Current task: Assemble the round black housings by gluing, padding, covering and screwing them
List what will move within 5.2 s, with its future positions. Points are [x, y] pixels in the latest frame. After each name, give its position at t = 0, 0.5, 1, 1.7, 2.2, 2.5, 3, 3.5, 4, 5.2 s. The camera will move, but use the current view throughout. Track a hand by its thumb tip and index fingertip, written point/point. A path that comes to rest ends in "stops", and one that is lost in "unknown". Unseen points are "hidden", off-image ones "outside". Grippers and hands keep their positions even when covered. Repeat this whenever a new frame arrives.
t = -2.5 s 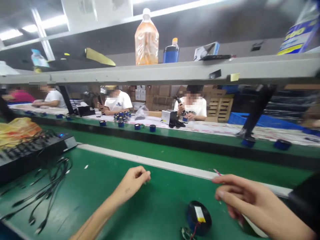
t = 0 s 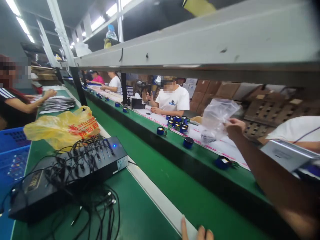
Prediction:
clear plastic zip bag of black parts: [216, 121] [253, 217] hidden hidden hidden hidden hidden outside outside outside
right hand: [220, 117]/[224, 117] outside unknown

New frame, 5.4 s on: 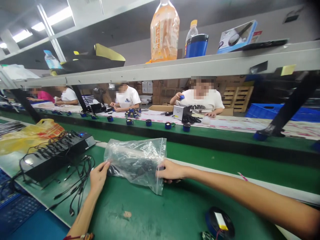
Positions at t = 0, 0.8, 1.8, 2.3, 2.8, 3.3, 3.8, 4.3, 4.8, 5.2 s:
clear plastic zip bag of black parts: [136, 163] [131, 158] [133, 159] [135, 159] [135, 160] [136, 160] [133, 159] [135, 160] [135, 161] [135, 164]
handful of small black plastic pieces: [170, 179] [169, 191] [172, 190] stops
right hand: [156, 179]/[159, 179] [163, 194]/[163, 185] [161, 180]/[163, 179] [162, 179]/[164, 180] [148, 167]/[148, 164] unknown

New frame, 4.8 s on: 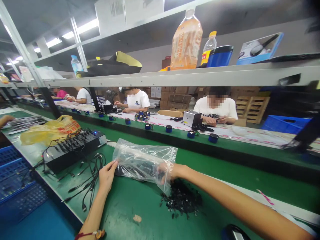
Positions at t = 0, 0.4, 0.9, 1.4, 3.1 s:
clear plastic zip bag of black parts: [145, 164] [145, 166] [145, 166] [145, 165] [172, 116]
left hand: [116, 161]/[115, 159] [115, 160]/[115, 158] [115, 160]/[114, 158] [165, 187]/[159, 157] [133, 154]/[136, 151]
right hand: [159, 178]/[159, 175] [159, 186]/[159, 182] [166, 173]/[167, 172] [176, 177]/[177, 174] [169, 112]/[171, 110]

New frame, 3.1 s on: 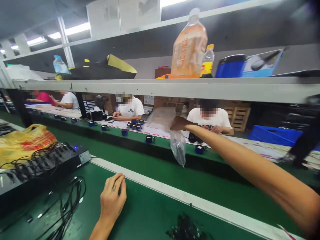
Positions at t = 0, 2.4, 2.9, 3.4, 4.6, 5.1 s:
clear plastic zip bag of black parts: [169, 128] [189, 133] stops
left hand: [123, 181]/[127, 177] outside outside outside outside outside

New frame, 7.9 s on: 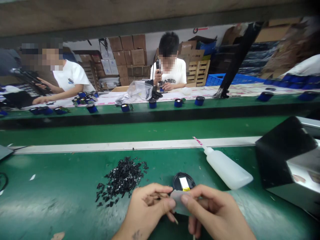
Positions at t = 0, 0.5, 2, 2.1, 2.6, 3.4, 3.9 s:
round black and blue housing with battery: [184, 185] [183, 192] [190, 198] [190, 198] [186, 197] [183, 194] [183, 192]
white-backed round circuit board: [181, 202] [166, 183] [189, 190] [189, 191] [187, 189] [183, 193] [183, 191]
left hand: [176, 199]/[173, 193] [163, 177]/[161, 176] [185, 183]/[181, 187] [185, 183]/[181, 188] [174, 184]/[183, 183] [175, 187]/[179, 189] [181, 183]/[179, 179]
right hand: [177, 195]/[180, 206] [189, 208]/[176, 170] [197, 180]/[187, 178] [197, 185]/[188, 171] [192, 193]/[181, 185] [192, 198]/[181, 192] [191, 193]/[179, 189]

